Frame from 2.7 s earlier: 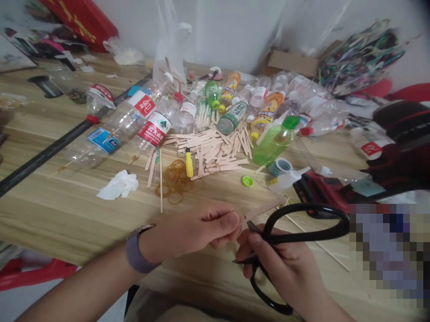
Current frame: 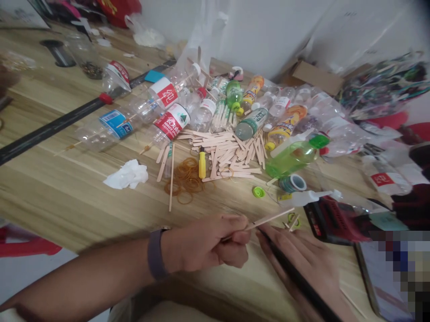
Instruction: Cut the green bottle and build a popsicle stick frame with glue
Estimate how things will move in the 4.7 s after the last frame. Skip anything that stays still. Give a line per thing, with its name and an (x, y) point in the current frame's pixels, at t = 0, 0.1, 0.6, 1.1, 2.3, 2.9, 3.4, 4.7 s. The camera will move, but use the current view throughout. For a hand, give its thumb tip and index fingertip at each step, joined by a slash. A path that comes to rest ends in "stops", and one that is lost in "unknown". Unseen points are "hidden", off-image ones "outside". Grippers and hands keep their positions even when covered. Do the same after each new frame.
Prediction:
black scissors: (288, 267) (292, 252) (268, 256) (274, 241) (250, 242) stops
wooden popsicle stick: (265, 221) (225, 198) (250, 199) (251, 206) (237, 197) (248, 192) (247, 199) (247, 204)
wooden skewer with a popsicle stick crosspiece: (295, 227) (295, 227) (295, 227) (295, 227) (300, 238) (267, 223) (264, 222) (268, 224)
left hand: (254, 212)/(229, 234) (236, 192)/(218, 216) (239, 208)/(217, 223) (238, 205)/(223, 234) (234, 193)/(231, 210) (237, 201)/(246, 199) (239, 207)/(243, 200) (237, 225)/(243, 212)
right hand: (270, 239)/(257, 232) (269, 233)/(258, 251) (259, 235)/(249, 223) (252, 230)/(244, 234) (306, 242)/(302, 237) (263, 227)/(257, 224) (261, 228)/(256, 224) (278, 241)/(265, 226)

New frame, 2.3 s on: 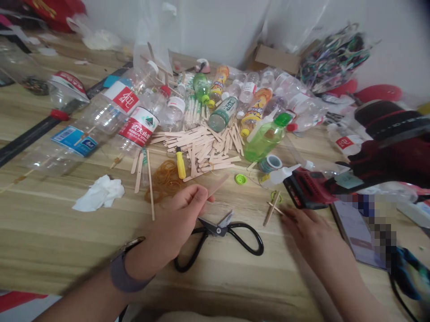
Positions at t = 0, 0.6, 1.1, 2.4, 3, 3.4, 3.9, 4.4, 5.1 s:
wooden popsicle stick: (214, 190) (224, 182) (226, 189) (228, 194) (235, 189) (247, 196) (231, 191) (227, 192) (227, 191)
wooden skewer with a popsicle stick crosspiece: (282, 213) (243, 208) (242, 207) (248, 207) (254, 207) (263, 219) (252, 210) (242, 205) hidden
left hand: (210, 187)/(211, 204) (214, 194)/(224, 189) (218, 200)/(224, 191) (220, 217)/(226, 203) (222, 219)/(234, 189) (226, 231)/(241, 196) (226, 221)/(231, 200) (225, 217)/(229, 201) (217, 199)/(224, 202)
right hand: (287, 215)/(285, 211) (242, 213)/(238, 211) (241, 214)/(238, 211) (257, 222)/(245, 211) (259, 215)/(247, 215) (258, 217)/(269, 247) (265, 220)/(248, 213) (257, 215)/(244, 209) unknown

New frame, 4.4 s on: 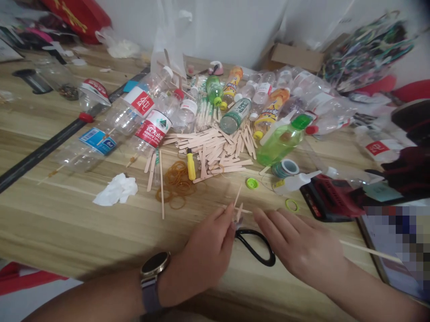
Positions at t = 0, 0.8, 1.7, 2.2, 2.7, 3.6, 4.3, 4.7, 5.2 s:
black scissors: (242, 236) (242, 236) (230, 238) (248, 213) (254, 223) (279, 252) (269, 259) (279, 265) (277, 263)
wooden popsicle stick: (237, 197) (238, 196) (206, 173) (211, 190) (227, 195) (231, 191) (239, 199) (246, 201) (245, 199)
wooden skewer with a popsicle stick crosspiece: (254, 213) hidden (291, 219) stops
left hand: (235, 223)/(239, 206) (227, 203)/(234, 207) (201, 183)/(204, 205) (228, 199)/(216, 208) (218, 205)/(219, 226) (224, 205)/(227, 210) (223, 215)/(227, 215) (220, 222)/(228, 218) (220, 218)/(227, 211)

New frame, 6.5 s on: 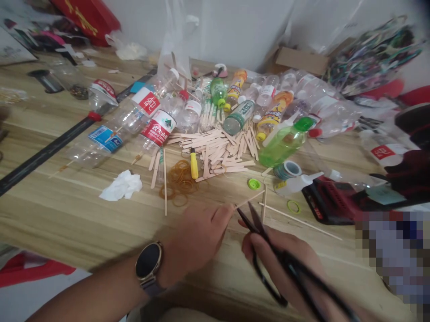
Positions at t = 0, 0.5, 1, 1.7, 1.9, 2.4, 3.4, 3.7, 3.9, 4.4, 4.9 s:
black scissors: (275, 258) (283, 249) (288, 255) (282, 270) (278, 269) (281, 273) (289, 284) (287, 274) (287, 274) (285, 262) (282, 273)
wooden popsicle stick: (247, 199) (237, 200) (242, 197) (247, 204) (247, 202) (253, 201) (262, 214) (271, 219) (269, 217) (277, 236) (257, 207)
left hand: (222, 215)/(229, 212) (235, 213)/(230, 205) (234, 214)/(237, 230) (237, 216)/(234, 236) (238, 216)/(233, 238) (241, 216)/(253, 233) (238, 214)/(248, 221) (234, 212)/(243, 222) (236, 214)/(244, 223) (237, 219)/(242, 227) (233, 209)/(233, 231)
right hand: (253, 230)/(242, 244) (255, 228)/(237, 218) (268, 219)/(238, 236) (262, 246)/(249, 228) (261, 243)/(248, 223) unknown

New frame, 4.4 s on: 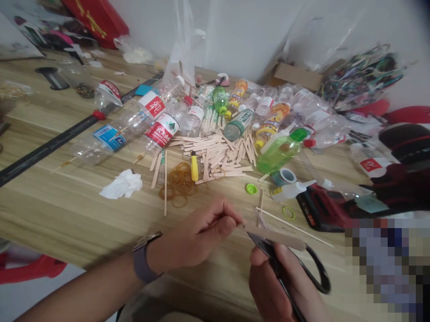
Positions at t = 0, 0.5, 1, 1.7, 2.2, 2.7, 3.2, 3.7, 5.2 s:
black scissors: (281, 261) (278, 273) (268, 273) (291, 274) (294, 284) (280, 291) (309, 272) (296, 279) (249, 276)
wooden popsicle stick: (274, 236) (256, 209) (248, 211) (255, 213) (261, 220) (254, 219) (252, 215) (247, 204) (223, 182)
left hand: (238, 219)/(241, 228) (234, 210)/(233, 232) (228, 210)/(220, 228) (237, 213)/(234, 236) (244, 220)/(237, 240) (234, 217)/(223, 239) (231, 216)/(237, 216) (239, 225)/(232, 250) (215, 183)/(218, 197)
right hand: (271, 240)/(241, 260) (258, 253)/(238, 264) (254, 249)/(241, 228) (266, 256)/(248, 263) (273, 270)/(245, 246) (262, 259)/(249, 236) (281, 243)/(256, 270) (260, 252)/(250, 280) (258, 255)/(240, 238)

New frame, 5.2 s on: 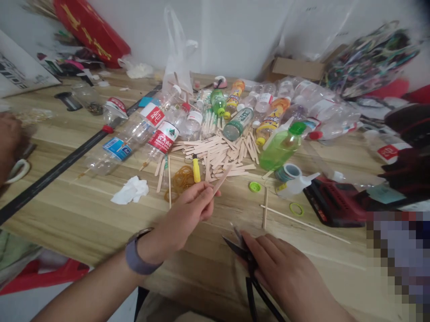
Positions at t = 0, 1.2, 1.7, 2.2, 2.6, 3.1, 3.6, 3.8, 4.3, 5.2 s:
black scissors: (252, 273) (238, 245) stops
wooden popsicle stick: (221, 181) (245, 208) (245, 211) (246, 212) (244, 228) (237, 207) (237, 194) (239, 198) (240, 198) (233, 201)
wooden skewer with a popsicle stick crosspiece: (296, 220) (296, 220) (296, 220) (296, 220) (296, 220) (287, 215) (262, 232) (259, 231) (258, 232) (256, 228)
left hand: (213, 183)/(217, 196) (227, 212)/(227, 219) (229, 215)/(228, 222) (230, 218)/(229, 223) (233, 226)/(230, 235) (224, 215)/(226, 222) (224, 211)/(228, 204) (223, 213)/(229, 212) (225, 221)/(232, 211) (227, 203)/(213, 227)

